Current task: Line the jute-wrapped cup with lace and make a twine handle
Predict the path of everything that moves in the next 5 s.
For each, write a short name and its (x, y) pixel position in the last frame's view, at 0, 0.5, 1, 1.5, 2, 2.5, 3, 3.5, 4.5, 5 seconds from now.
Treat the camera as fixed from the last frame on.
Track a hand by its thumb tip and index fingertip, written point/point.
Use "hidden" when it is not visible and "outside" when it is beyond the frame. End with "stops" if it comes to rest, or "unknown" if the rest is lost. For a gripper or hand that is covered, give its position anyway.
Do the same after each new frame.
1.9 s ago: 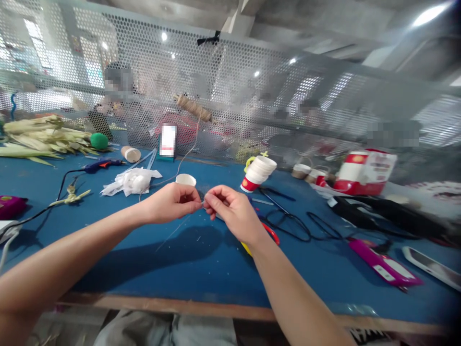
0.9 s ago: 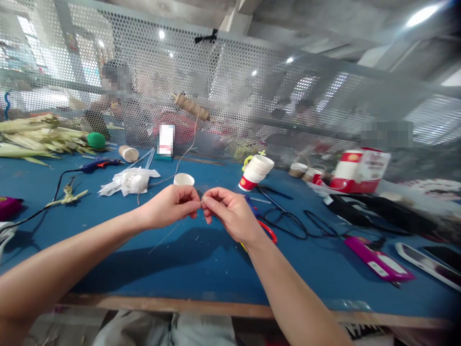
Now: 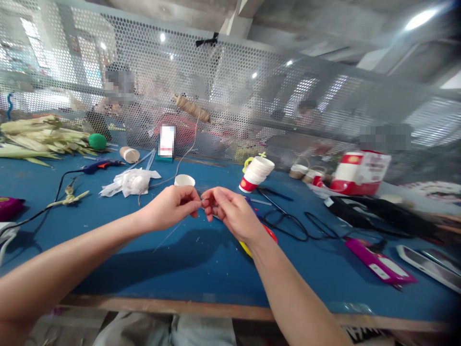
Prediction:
thin silver wire: (184, 219) (187, 225) (193, 223) (190, 231) (189, 235) (189, 238) (188, 235) (193, 230) (194, 204) (194, 204)
left hand: (202, 205)/(196, 212) (202, 210)/(197, 215) (208, 205)/(198, 211) (209, 208)/(199, 216) (209, 212)/(202, 221) (210, 215)/(204, 222) (209, 211)/(202, 219) (211, 208)/(200, 215) (204, 201)/(204, 202) (208, 201)/(196, 206)
right hand: (209, 192)/(205, 201) (202, 202)/(205, 207) (211, 192)/(206, 202) (206, 203)/(207, 207) (208, 209)/(210, 210) (209, 211)/(212, 212) (214, 203)/(208, 204) (209, 199)/(208, 204) (209, 194)/(210, 200) (208, 201)/(209, 206)

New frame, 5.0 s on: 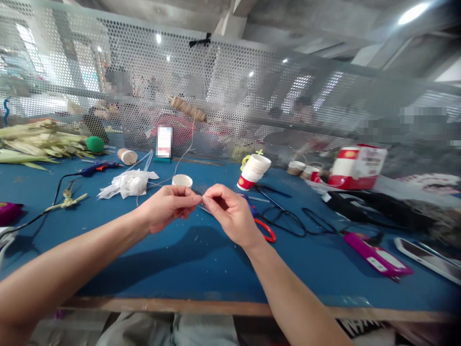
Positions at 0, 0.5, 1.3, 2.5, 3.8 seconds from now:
thin silver wire: (190, 203) (191, 208) (189, 213) (191, 198) (181, 201)
left hand: (204, 199)/(193, 205) (195, 197)/(202, 197) (195, 196)/(202, 195) (201, 198)/(197, 204) (197, 199)/(197, 203)
right hand: (204, 199)/(205, 204) (209, 192)/(216, 197) (210, 193)/(218, 197) (206, 195)/(212, 201) (202, 193)/(203, 196)

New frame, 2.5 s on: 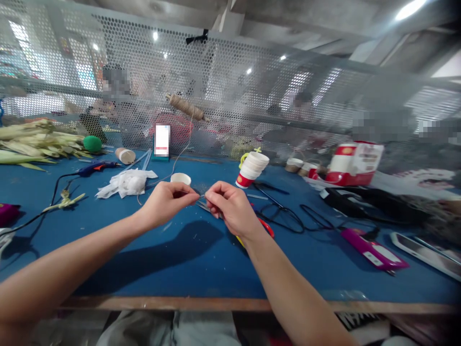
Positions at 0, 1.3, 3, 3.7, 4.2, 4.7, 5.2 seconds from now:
thin silver wire: (189, 196) (180, 199) (188, 194) (185, 192) (173, 213) (187, 215) (182, 202)
blue-handled pliers: (267, 187) (267, 187) hidden (299, 154) (218, 173) (234, 186) (215, 197)
left hand: (199, 196)/(195, 202) (195, 197)/(195, 201) (198, 192)/(189, 199) (197, 191)/(190, 198) (194, 188)/(188, 194) (200, 195)/(195, 200) (192, 186)/(190, 190)
right hand: (204, 193)/(210, 199) (200, 191)/(201, 194) unknown

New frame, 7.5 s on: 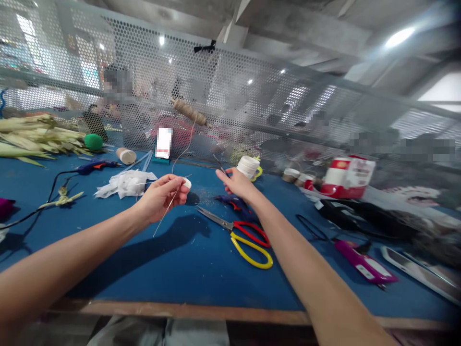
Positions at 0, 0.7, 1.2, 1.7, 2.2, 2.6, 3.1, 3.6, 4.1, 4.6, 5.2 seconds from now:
thin silver wire: (171, 202) (179, 192) (189, 202) (178, 217) (187, 200) (187, 204) (182, 219) (186, 203) (187, 224) (187, 222) (186, 201)
blue-handled pliers: (225, 173) (199, 176) (207, 180) stops
left hand: (184, 178)/(182, 184) (189, 184)/(185, 190) (191, 207)/(198, 204) (191, 203)/(196, 203) (198, 201)/(196, 202) (194, 200)/(195, 201) (194, 204)/(194, 204) (198, 201)/(196, 204) (204, 201)/(201, 211) (195, 202)/(198, 201) (203, 199)/(196, 205)
right hand: (215, 172)/(219, 175) (199, 163)/(201, 176) (206, 190)/(207, 202) (199, 196)/(203, 203) (204, 195)/(206, 201) (203, 191)/(202, 203) (200, 196)/(201, 205) (202, 195)/(202, 201) (208, 195)/(207, 202) (208, 193)/(209, 199) (206, 194)/(205, 201)

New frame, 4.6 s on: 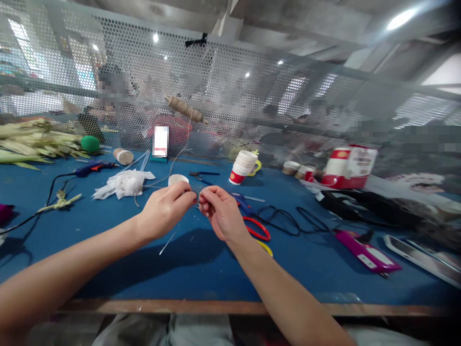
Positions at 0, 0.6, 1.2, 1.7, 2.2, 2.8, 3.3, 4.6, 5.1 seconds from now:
thin silver wire: (183, 219) (182, 198) (189, 211) (185, 200) (179, 210) (178, 214) (180, 194) (180, 211) (185, 196)
left hand: (191, 199)/(194, 198) (198, 195)/(192, 201) (194, 203)/(194, 207) (193, 200)/(192, 204) (191, 201)/(192, 198) (192, 201)/(196, 196) (193, 190)/(193, 202) (196, 196)/(194, 208) (195, 196)/(193, 202)
right hand: (203, 189)/(205, 195) (201, 190)/(201, 197) (195, 196)/(202, 203) (198, 191)/(199, 203) (197, 194)/(200, 202) (198, 191)/(199, 197) (200, 191)/(199, 196) (202, 189)/(203, 196) (200, 193)/(200, 198)

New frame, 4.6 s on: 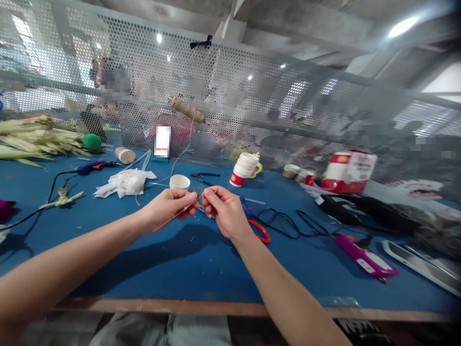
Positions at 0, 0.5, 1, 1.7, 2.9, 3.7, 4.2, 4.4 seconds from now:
thin silver wire: (181, 211) (187, 197) (192, 203) (180, 218) (197, 201) (206, 179) (213, 183) (213, 184)
left hand: (198, 198)/(195, 209) (197, 197)/(195, 203) (194, 198)/(197, 197) (196, 194)/(195, 200) (194, 199)/(189, 205) (200, 199)/(193, 208) stops

